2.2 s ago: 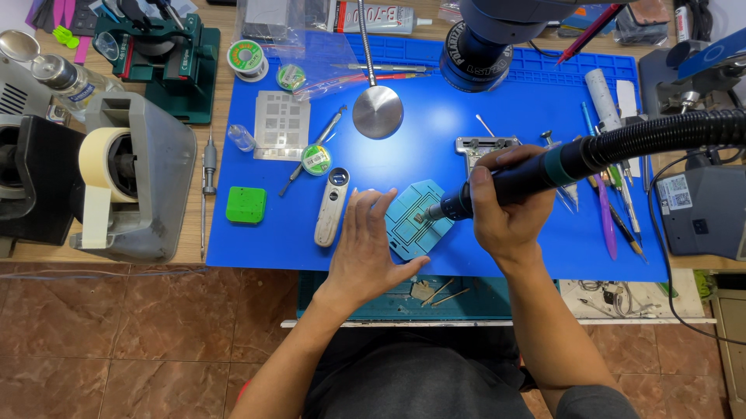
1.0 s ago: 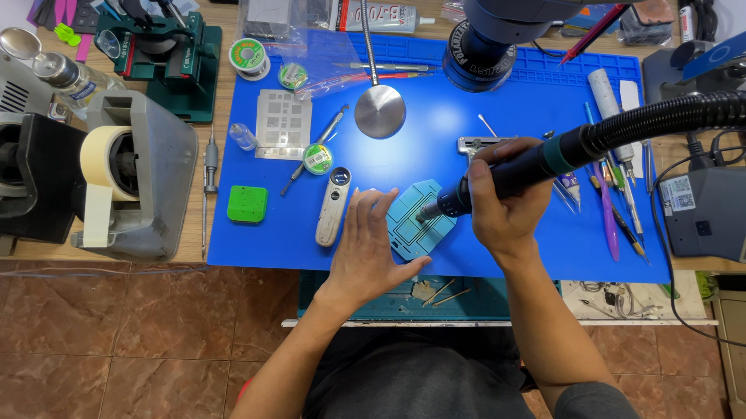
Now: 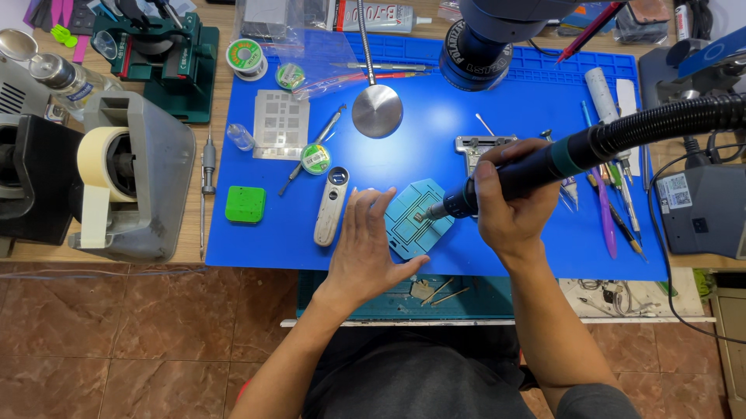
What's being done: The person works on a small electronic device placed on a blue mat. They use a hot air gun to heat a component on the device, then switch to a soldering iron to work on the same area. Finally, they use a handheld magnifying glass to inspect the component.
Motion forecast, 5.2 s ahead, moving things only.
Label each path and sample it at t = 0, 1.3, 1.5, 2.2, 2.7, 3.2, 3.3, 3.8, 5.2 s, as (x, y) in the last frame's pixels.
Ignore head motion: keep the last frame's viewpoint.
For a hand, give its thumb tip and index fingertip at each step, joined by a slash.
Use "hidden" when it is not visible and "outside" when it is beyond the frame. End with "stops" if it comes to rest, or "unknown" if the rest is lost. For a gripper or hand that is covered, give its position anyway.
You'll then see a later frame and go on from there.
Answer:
black hot air gun with hose: (529, 171) (523, 167) (520, 168) (527, 174) (522, 169) (514, 172) (516, 171) (522, 180) (519, 177)
right hand: (482, 160)/(504, 156) (478, 155)/(501, 152) (475, 155)/(496, 153) (479, 163)/(501, 160) (476, 157)/(497, 155) (467, 160)/(488, 155) (470, 158)/(491, 154) (477, 167)/(499, 164) (468, 166)/(490, 162)

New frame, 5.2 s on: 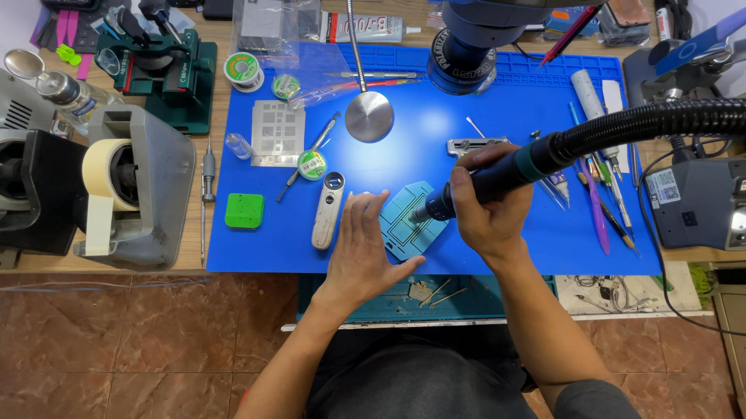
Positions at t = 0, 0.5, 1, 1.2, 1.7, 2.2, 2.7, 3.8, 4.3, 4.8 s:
black hot air gun with hose: (505, 175) (546, 181) outside outside outside outside (742, 49) (742, 49) (742, 49) hidden
left hand: (421, 253)/(388, 188) (422, 255)/(388, 189) (424, 259)/(392, 194) (423, 260)/(392, 194) (429, 261)/(395, 196) (428, 262)/(398, 200) (423, 256)/(392, 198) (409, 250)/(393, 195) (411, 246)/(388, 192) (401, 242)/(380, 202)
right hand: (455, 165)/(476, 161) (497, 163)/(521, 163) outside outside outside outside (697, 98)/(738, 80) (595, 155)/(596, 143) (577, 143)/(573, 137) (534, 193)/(538, 175)

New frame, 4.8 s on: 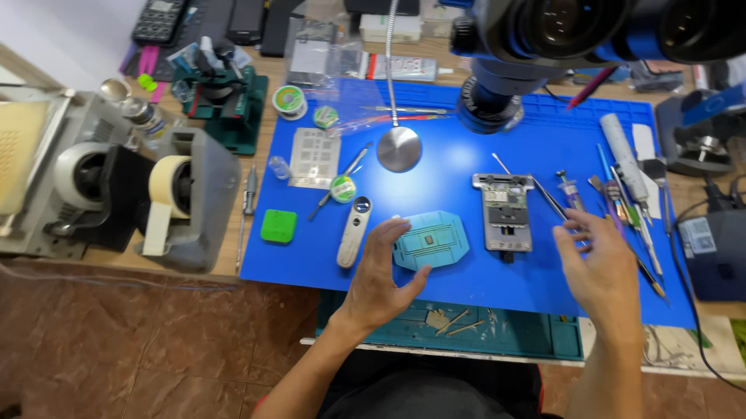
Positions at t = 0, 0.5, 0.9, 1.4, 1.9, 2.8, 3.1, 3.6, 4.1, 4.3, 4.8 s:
white handheld magnifier: (354, 232) (376, 231) (505, 264) (476, 276) (457, 269) stops
left hand: (425, 266)/(408, 226) (387, 245)/(372, 233) (463, 297)/(451, 250) (440, 280)/(416, 219) (436, 278)/(415, 214) stops
right hand: (560, 231)/(565, 214) (538, 255)/(531, 245) (511, 265)/(492, 251) (461, 287)/(481, 264) (447, 274)/(457, 252) stops

